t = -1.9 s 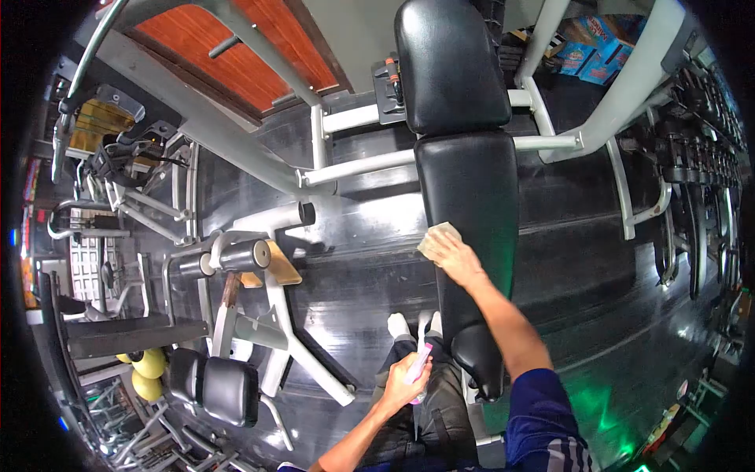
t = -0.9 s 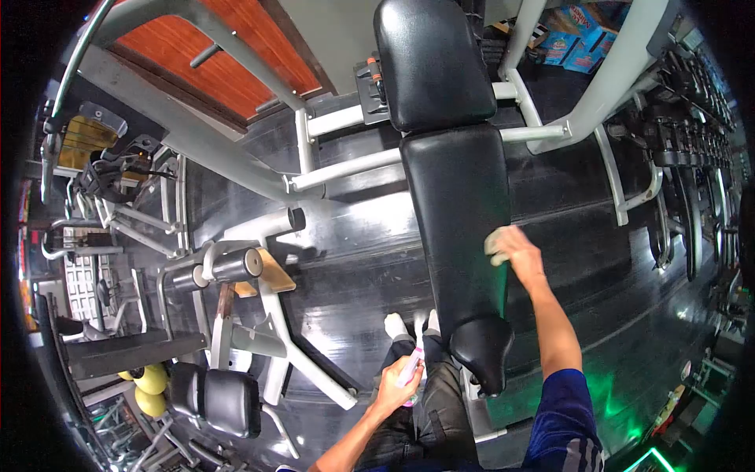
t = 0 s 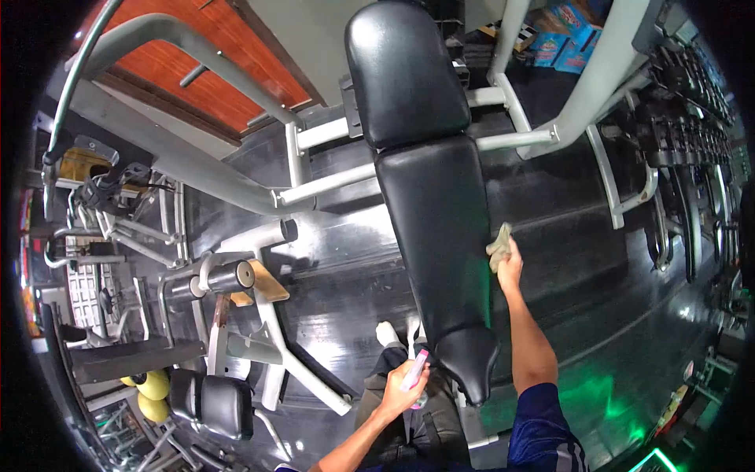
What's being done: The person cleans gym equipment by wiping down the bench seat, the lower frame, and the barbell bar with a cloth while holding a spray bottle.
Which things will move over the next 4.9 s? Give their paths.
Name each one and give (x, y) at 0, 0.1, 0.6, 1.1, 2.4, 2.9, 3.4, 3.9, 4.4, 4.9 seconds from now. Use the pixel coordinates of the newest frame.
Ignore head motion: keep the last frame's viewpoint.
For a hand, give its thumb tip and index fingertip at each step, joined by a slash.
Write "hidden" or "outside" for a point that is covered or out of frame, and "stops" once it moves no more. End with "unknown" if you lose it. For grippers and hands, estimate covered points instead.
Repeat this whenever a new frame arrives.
beige cleaning cloth: (499, 247) (502, 201) (484, 159) (495, 239) (400, 337) (462, 369) (459, 400) (477, 401) (529, 379) (521, 290)
pink and white spray bottle: (414, 374) (419, 375) (413, 366) (415, 375) (347, 392) (344, 377) (357, 361) (388, 379) (424, 386) (444, 377)
left hand: (427, 372)/(426, 366) (430, 374)/(430, 367) (424, 366)/(423, 359) (429, 372)/(428, 365) (357, 390)/(358, 385) (358, 374)/(359, 363) (371, 357)/(367, 353) (397, 380)/(396, 374) (430, 384)/(427, 379) (454, 374)/(450, 371)
right hand: (506, 257)/(508, 235) (509, 210)/(512, 188) (485, 169)/(485, 162) (496, 239)/(496, 237) (411, 330)/(407, 328) (473, 374)/(467, 364) (474, 407)/(468, 396) (493, 405)/(485, 393) (543, 380)/(535, 370) (525, 289)/(522, 281)

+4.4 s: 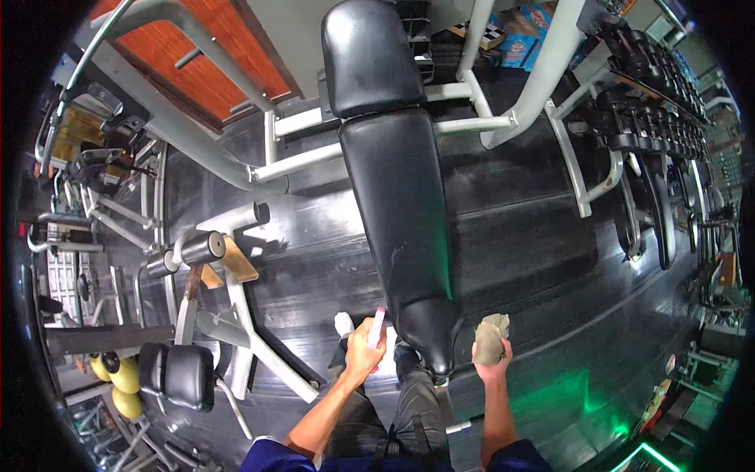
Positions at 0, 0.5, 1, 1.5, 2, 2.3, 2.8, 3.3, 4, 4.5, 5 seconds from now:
beige cleaning cloth: (491, 339) (477, 250) (402, 219) (430, 220) (449, 268) (442, 204) (451, 228) (457, 256) (376, 218) (385, 261) (373, 261)
pink and white spray bottle: (376, 332) (398, 325) (365, 348) (351, 344) (366, 338) (373, 340) (371, 347) (377, 344) (344, 355) (327, 361) (321, 364)
left hand: (382, 329)/(380, 325) (408, 321)/(404, 319) (374, 343)/(372, 341) (360, 341)/(358, 339) (376, 335)/(374, 332) (382, 338)/(380, 335) (381, 343)/(378, 339) (388, 341)/(387, 339) (354, 352)/(352, 349) (335, 358)/(334, 354) (331, 359)/(329, 356)
right hand: (506, 339)/(497, 329) (480, 248)/(478, 243) (411, 233)/(402, 218) (444, 233)/(438, 214) (456, 278)/(453, 262) (448, 218)/(447, 199) (451, 234)/(456, 221) (456, 253)/(455, 245) (389, 229)/(380, 215) (393, 263)/(395, 254) (380, 273)/(374, 261)

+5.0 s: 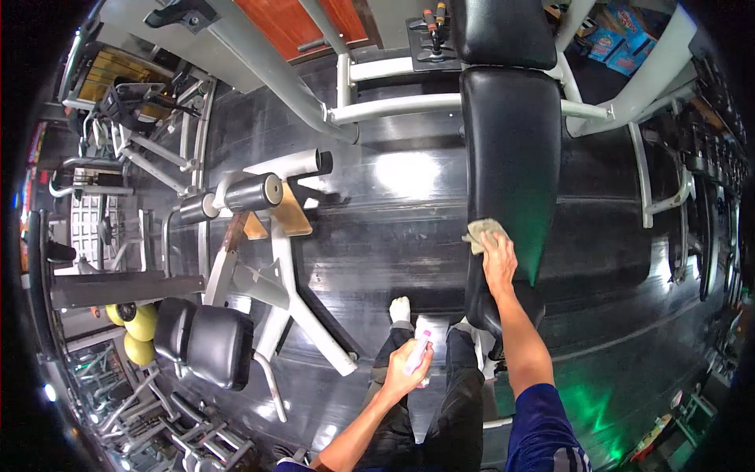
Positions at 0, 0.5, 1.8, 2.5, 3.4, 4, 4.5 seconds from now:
beige cleaning cloth: (483, 234) (461, 166) (537, 248) (504, 247) (555, 236) (568, 251) (561, 314)
pink and white spray bottle: (416, 355) (412, 361) (431, 348) (457, 347) (497, 330) (478, 335) (489, 348)
left hand: (430, 350)/(428, 346) (425, 356)/(422, 355) (444, 343)/(441, 342) (471, 344)/(468, 341) (510, 328)/(507, 322) (488, 332)/(486, 326) (494, 348)/(494, 343)
right hand: (488, 248)/(484, 234) (471, 177)/(463, 163) (543, 262)/(536, 255) (498, 256)/(508, 242) (555, 235)/(554, 230) (575, 258)/(575, 246) (564, 318)/(564, 311)

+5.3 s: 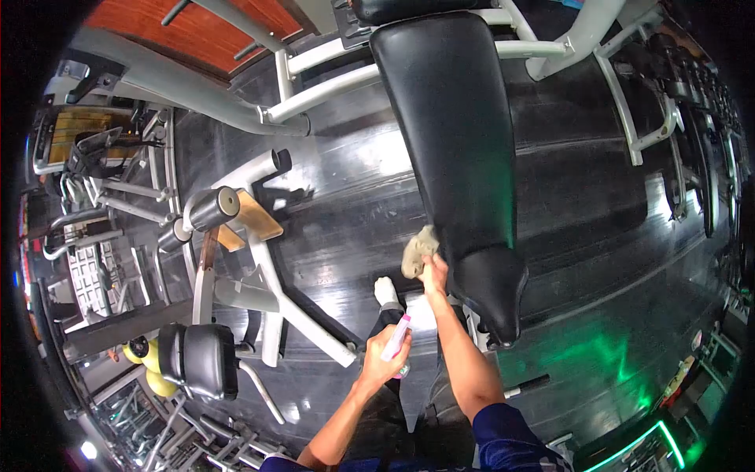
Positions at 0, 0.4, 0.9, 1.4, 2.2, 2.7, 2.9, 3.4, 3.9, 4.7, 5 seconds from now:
beige cleaning cloth: (420, 251) (422, 202) (443, 265) (477, 249) (515, 236) (521, 238) (523, 189) (519, 255) (527, 200) (476, 350) (471, 366)
pink and white spray bottle: (396, 340) (392, 340) (388, 339) (396, 336) (429, 324) (451, 320) (454, 318) (454, 317) (428, 334) (387, 356) (392, 354)
left hand: (408, 339)/(406, 335) (404, 336)/(403, 333) (399, 335)/(398, 330) (406, 334)/(405, 329) (440, 320)/(438, 317) (465, 317)/(462, 313) (467, 314)/(465, 310) (466, 313)/(464, 309) (441, 330)/(439, 326) (396, 358)/(399, 350) (400, 356)/(402, 349)
right hand: (423, 254)/(422, 251) (430, 221)/(419, 207) (439, 281)/(443, 279) (494, 253)/(478, 251) (525, 243)/(518, 234) (525, 235)/(523, 228) (534, 199)/(528, 184) (525, 265)/(521, 259) (533, 203)/(529, 193) (489, 357)/(480, 346) (483, 373)/(475, 364)

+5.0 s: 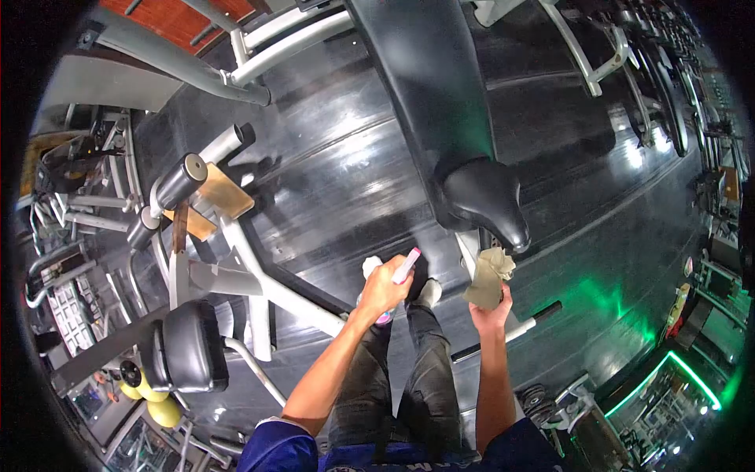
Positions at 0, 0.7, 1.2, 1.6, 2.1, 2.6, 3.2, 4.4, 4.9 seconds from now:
beige cleaning cloth: (490, 277) (489, 299) (460, 266) (437, 213) (453, 243) (428, 212) (410, 194) (460, 215) (454, 217)
pink and white spray bottle: (400, 274) (429, 286) (421, 289) (398, 301) (400, 295) (397, 300) (401, 306) (390, 308) (396, 309)
left hand: (411, 273)/(410, 265) (432, 289)/(431, 280) (425, 291)/(424, 284) (404, 301)/(402, 294) (406, 296)/(405, 289) (403, 300)/(400, 294) (407, 307)/(405, 300) (395, 309)/(393, 301) (402, 311)/(400, 304)
right hand: (504, 282)/(493, 273) (502, 300)/(493, 295) (463, 265)/(460, 259) (447, 222)/(444, 207) (453, 248)/(456, 239) (431, 228)/(426, 218) (422, 210)/(408, 197) (451, 226)/(458, 220) (452, 219)/(457, 215)

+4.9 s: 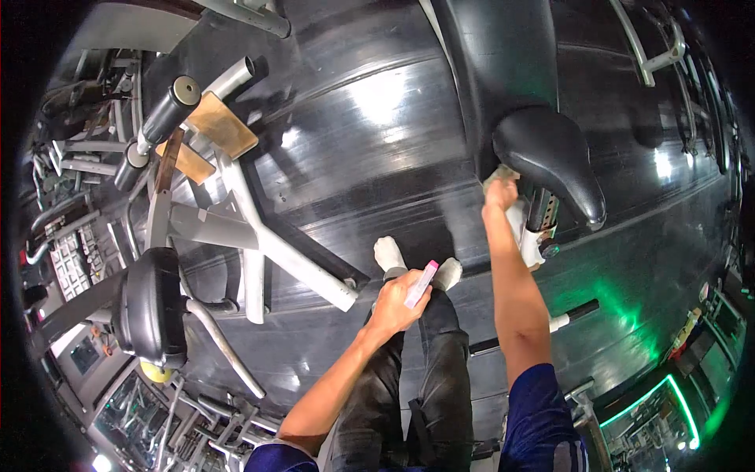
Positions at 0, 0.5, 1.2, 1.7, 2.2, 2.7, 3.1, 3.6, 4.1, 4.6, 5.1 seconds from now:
beige cleaning cloth: (501, 176) (495, 262) (640, 383) (689, 346) (694, 268) (677, 217) (666, 180) (617, 115) (569, 114) (559, 106) (546, 96)
pink and white spray bottle: (419, 286) (419, 360) outside outside (581, 241) (581, 199) (574, 191) (558, 185) (529, 204) (534, 196) (534, 195)
left hand: (428, 289)/(427, 278) (441, 351)/(439, 341) outside outside/(607, 449) (601, 246)/(596, 225) (595, 203)/(582, 189) (586, 195)/(574, 181) (571, 192)/(560, 173) (540, 205)/(533, 191) (546, 195)/(540, 185) (545, 195)/(539, 187)
right hand: (500, 178)/(504, 173) (510, 273)/(498, 258) (656, 387)/(641, 363) (707, 352)/(697, 320) (710, 273)/(694, 243) (694, 217)/(677, 203) (682, 178)/(663, 170) (626, 122)/(621, 119) (590, 126)/(576, 115) (574, 114)/(561, 105) (563, 104)/(549, 96)

